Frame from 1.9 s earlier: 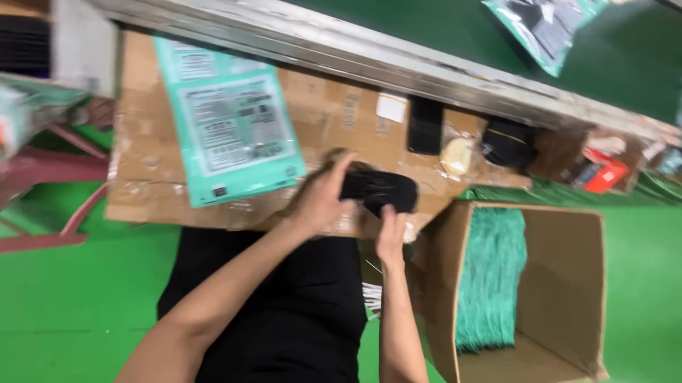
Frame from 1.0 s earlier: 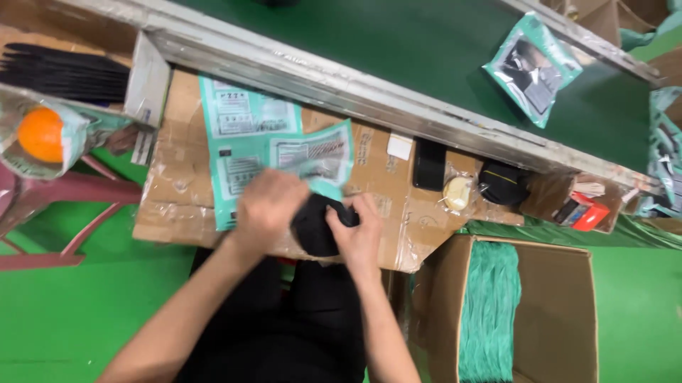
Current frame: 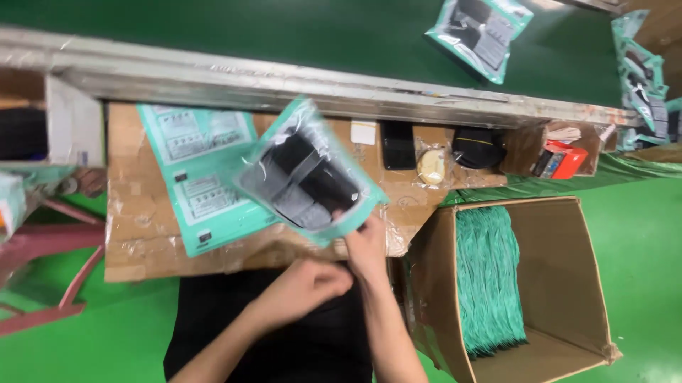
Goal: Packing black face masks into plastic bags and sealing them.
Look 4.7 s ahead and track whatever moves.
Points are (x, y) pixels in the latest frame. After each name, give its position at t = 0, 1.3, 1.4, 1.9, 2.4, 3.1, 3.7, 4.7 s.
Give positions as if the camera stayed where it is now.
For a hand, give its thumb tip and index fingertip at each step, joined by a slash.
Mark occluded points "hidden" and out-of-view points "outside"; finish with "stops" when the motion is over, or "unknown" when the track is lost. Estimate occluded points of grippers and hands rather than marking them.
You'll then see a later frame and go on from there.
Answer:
stack of black face masks: (312, 179) (318, 255) (318, 253) (331, 245) (321, 251) (305, 258) (319, 233) hidden
stack of black face masks: hidden hidden hidden hidden hidden outside outside (378, 169)
teal plastic zip bag: (307, 173) (327, 241) (327, 238) (336, 238) (345, 240) (300, 242) (328, 219) hidden
left hand: (338, 269)/(343, 273) (306, 226)/(307, 221) (300, 221)/(299, 215) (319, 233)/(318, 225) (328, 243)/(333, 230) (289, 219)/(291, 213) (294, 183)/(294, 186) (353, 173)/(373, 151)
right hand: (339, 217)/(340, 214) (374, 218)/(374, 221) (368, 222)/(370, 224) (350, 237)/(356, 230) (344, 237)/(345, 231) (336, 238)/(341, 229) (377, 205)/(374, 212) (386, 188)/(421, 146)

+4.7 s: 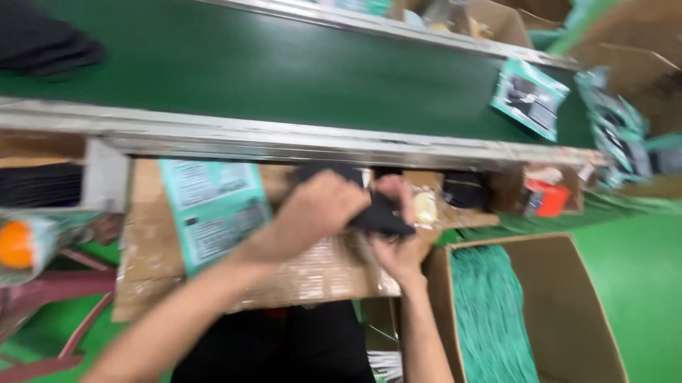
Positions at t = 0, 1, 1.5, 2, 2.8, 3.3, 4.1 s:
stack of black face masks: (357, 202) (356, 231) (316, 243) (275, 233) (318, 246) (318, 211) (325, 265)
teal plastic zip bag: (224, 229) (224, 229) (227, 233) (220, 221) (303, 193) (289, 199) (340, 254)
left hand: (342, 210)/(358, 189) (349, 252)/(333, 210) (242, 252)/(243, 243) (246, 203)/(248, 197) (284, 241)/(266, 216) (312, 257)/(309, 247) (312, 255)/(310, 245)
right hand: (374, 224)/(403, 184) (368, 247)/(373, 227) (347, 233)/(344, 215) (309, 218)/(310, 203) (336, 238)/(345, 218) (332, 254)/(330, 251) (387, 250)/(397, 234)

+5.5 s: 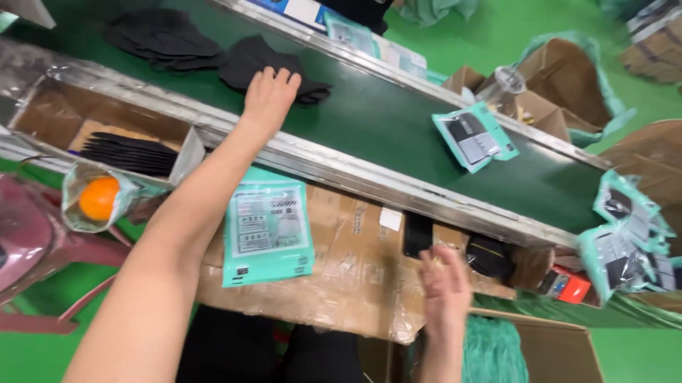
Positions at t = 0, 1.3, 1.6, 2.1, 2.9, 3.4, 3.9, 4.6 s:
stack of black face masks: (272, 70) (389, 281) (386, 274) (301, 273) (332, 264) (361, 226) (359, 252) (356, 300)
teal plastic zip bag: (269, 232) (269, 232) (269, 232) (270, 217) (310, 223) (343, 227) (376, 272) (369, 289)
left hand: (296, 104)/(300, 75) (368, 296)/(374, 247) (357, 290)/(352, 246) (284, 258)/(285, 251) (313, 267)/(315, 254) (345, 288)/(348, 280) (359, 277)/(362, 261) (349, 274)/(347, 266)
right hand: (445, 267)/(451, 248) (370, 301)/(407, 272) (399, 292)/(405, 276) (324, 268)/(330, 253) (344, 263)/(355, 252) (360, 273)/(357, 267) (382, 289)/(392, 280) (397, 289)/(396, 288)

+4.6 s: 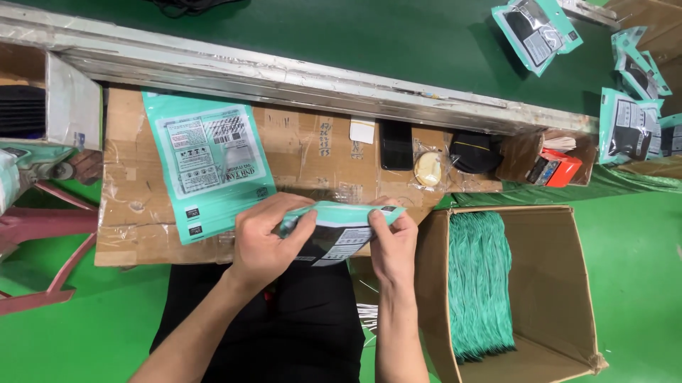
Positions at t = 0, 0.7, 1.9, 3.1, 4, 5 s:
stack of black face masks: (323, 243) (423, 159) hidden hidden hidden hidden
stack of black face masks: hidden hidden hidden hidden outside (345, 204)
teal plastic zip bag: (336, 229) (426, 159) hidden hidden hidden hidden
teal plastic zip bag: (211, 162) (211, 162) (205, 149) (208, 151) (226, 154) (226, 154)
stack of teal plastic bags: (209, 164) (209, 164) (183, 157) (222, 157) (196, 158) (196, 158)
left hand: (312, 213)/(310, 204) (266, 106)/(251, 71) (196, 172)/(154, 145) (166, 166)/(174, 161) (181, 21)/outside (337, 231)/(319, 156)
right hand: (374, 212)/(374, 211) (428, 196)/(424, 190) (256, 168)/(273, 138) (251, 169)/(271, 135) (295, 158)/(296, 141) (343, 213)/(381, 171)

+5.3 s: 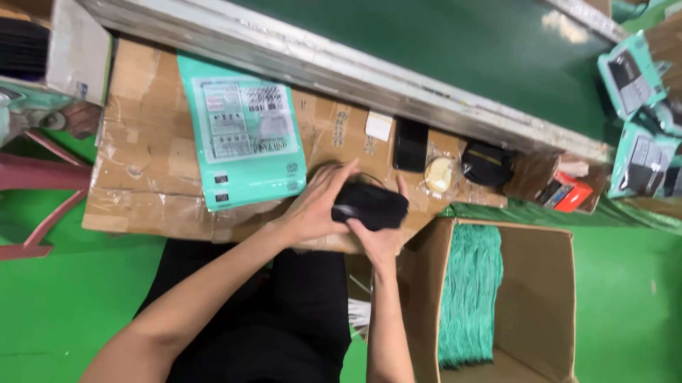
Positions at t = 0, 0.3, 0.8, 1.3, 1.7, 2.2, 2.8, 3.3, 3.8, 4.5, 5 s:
stack of black face masks: (370, 205) (372, 192) (293, 183) (318, 197) (310, 164) (325, 203) (323, 243) (331, 241) hidden hidden hidden
stack of black face masks: hidden hidden hidden hidden hidden hidden hidden hidden outside (404, 211) (375, 216)
teal plastic zip bag: (247, 130) (247, 130) (242, 128) (315, 128) (254, 107) (334, 201) (342, 230) (346, 225) hidden hidden hidden
left hand: (353, 223)/(352, 154) (332, 203)/(335, 164) (266, 164)/(271, 151) (286, 207)/(278, 192) (294, 178)/(283, 160) (332, 221)/(336, 193) (306, 196)/(305, 191) (331, 211)/(331, 202) (254, 40)/outside (369, 236)/(384, 166) (361, 232)/(364, 162)
right hand: (349, 214)/(377, 186) (384, 204)/(391, 187) (314, 169)/(315, 161) (334, 184)/(346, 170) (333, 198)/(335, 184) (347, 218)/(360, 201) (398, 208)/(400, 198) (357, 215)/(358, 207) (510, 212)/(508, 187) (385, 215)/(408, 189) (360, 224)/(405, 187)

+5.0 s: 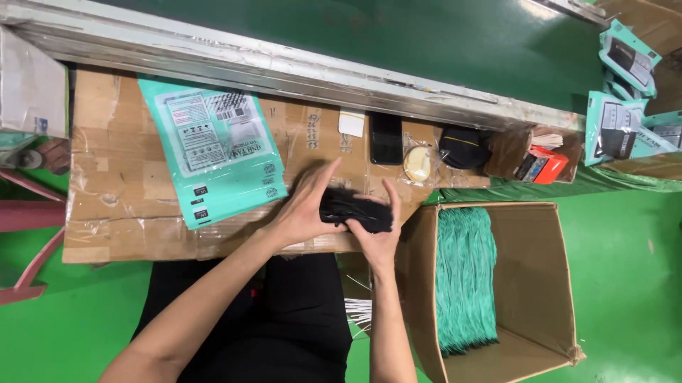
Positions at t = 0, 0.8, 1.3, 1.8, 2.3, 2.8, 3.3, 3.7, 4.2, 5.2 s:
stack of black face masks: (356, 210) (271, 181) (296, 197) (305, 167) (302, 164) (315, 221) (315, 243) (322, 247) (529, 139) hidden
stack of black face masks: hidden hidden hidden hidden hidden hidden hidden hidden outside (381, 197)
teal plastic zip bag: (216, 140) (209, 133) (262, 144) (236, 111) (301, 155) (335, 209) (328, 231) (338, 236) (526, 146) hidden
left hand: (345, 228)/(338, 158) (243, 170)/(245, 160) (267, 198)/(269, 186) (282, 184)/(281, 172) (331, 249)/(331, 253) (305, 206)/(304, 195) (309, 207)/(304, 202) (318, 217)/(316, 210) (286, 163)/(284, 130) (354, 229)/(350, 145)
right hand: (343, 220)/(383, 178) (296, 170)/(301, 165) (301, 184)/(314, 172) (325, 194)/(333, 187) (342, 197)/(345, 184) (387, 203)/(401, 187) (374, 210)/(374, 206) (354, 219)/(355, 219) (478, 199)/(475, 191) (368, 214)/(399, 176)

